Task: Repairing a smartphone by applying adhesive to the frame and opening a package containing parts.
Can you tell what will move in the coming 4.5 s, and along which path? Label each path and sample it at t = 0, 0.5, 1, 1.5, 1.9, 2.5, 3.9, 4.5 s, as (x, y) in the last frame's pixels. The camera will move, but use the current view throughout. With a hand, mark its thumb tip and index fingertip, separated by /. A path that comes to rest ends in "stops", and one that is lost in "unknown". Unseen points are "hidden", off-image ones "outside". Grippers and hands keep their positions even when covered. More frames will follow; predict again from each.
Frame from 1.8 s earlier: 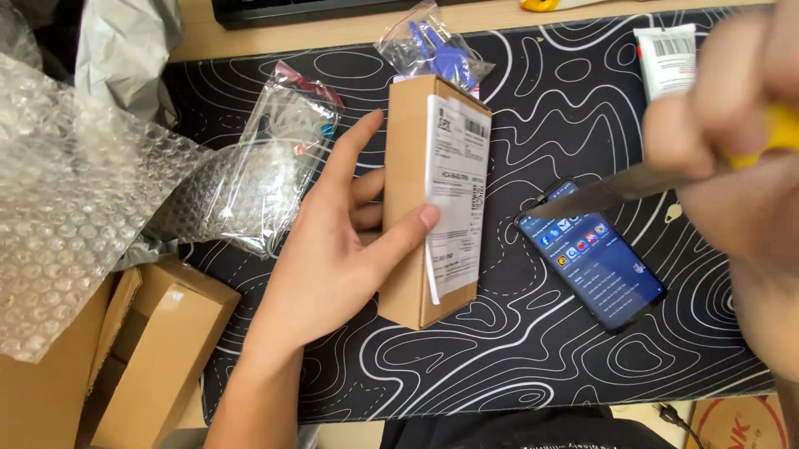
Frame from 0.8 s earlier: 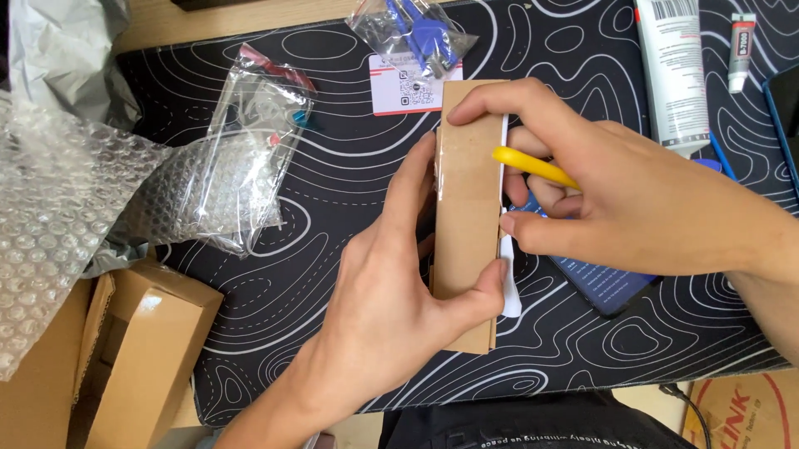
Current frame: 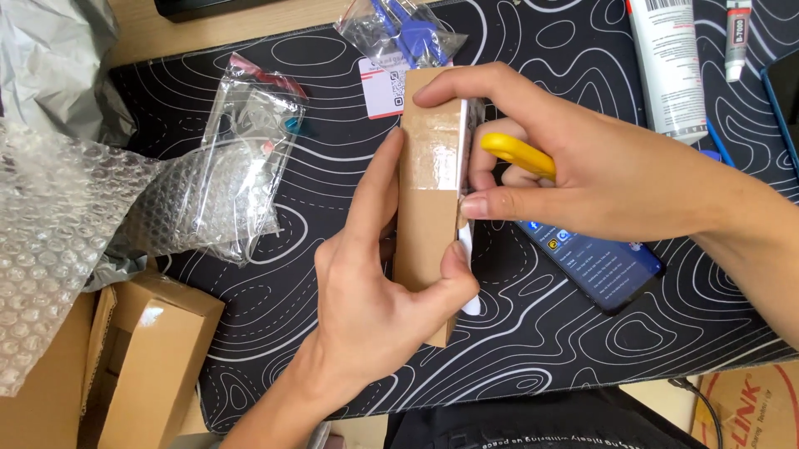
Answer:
cardboard box with shipping label: (434, 203) (447, 191) (445, 242) (424, 239) (421, 273) (332, 171) (458, 106) (404, 85)
yellow-handled knife: (524, 156) (710, 109) (553, 217) (473, 277) (535, 253) (683, 247) (651, 91) (611, 78)
left hand: (459, 254)/(392, 136) (429, 249)/(376, 128) (409, 245)/(429, 133) (394, 253)/(400, 130) (392, 307)/(389, 151) (336, 219)/(252, 82) (415, 114)/(392, 20) (271, 81)/(235, 34)
right hand: (468, 210)/(420, 103) (636, 88)/(647, 108) (679, 193)/(656, 259) outside/(689, 403) outside/(783, 401) (510, 172)/(449, 114) (529, 113)/(469, 116) (599, 58)/(589, 40)

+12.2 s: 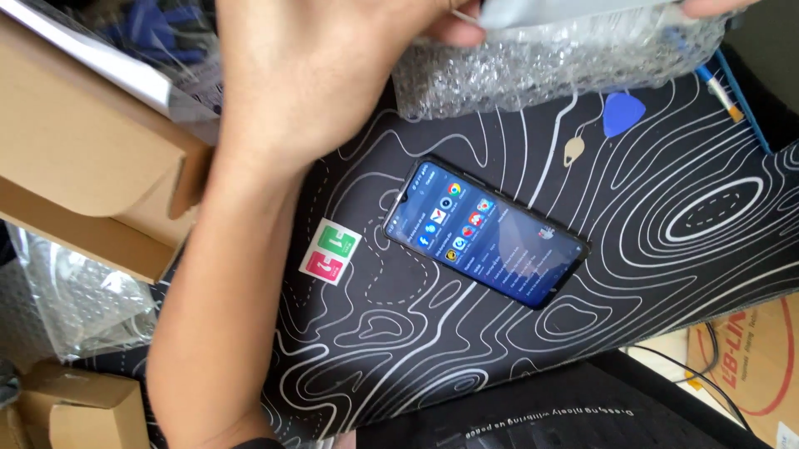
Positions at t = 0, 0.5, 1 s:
black glass screen protector: (587, 10) outside (589, 15)
left hand: outside outside/(378, 35) outside/(361, 69)

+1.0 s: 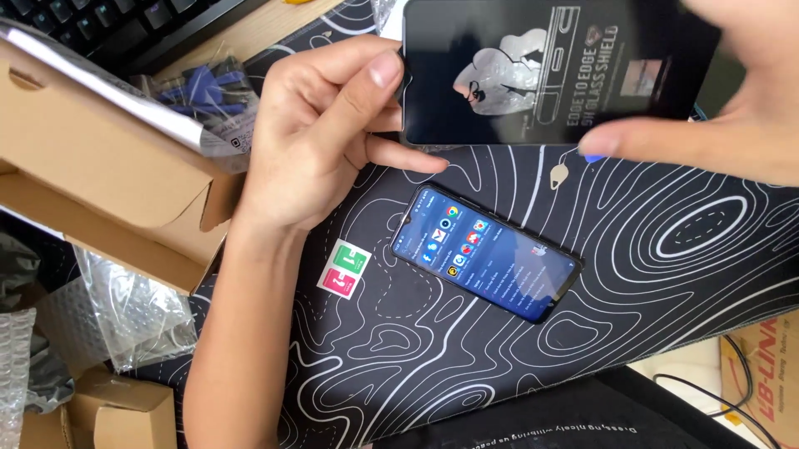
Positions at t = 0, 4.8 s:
left hand: (393, 63)/(368, 118) outside/(490, 11)

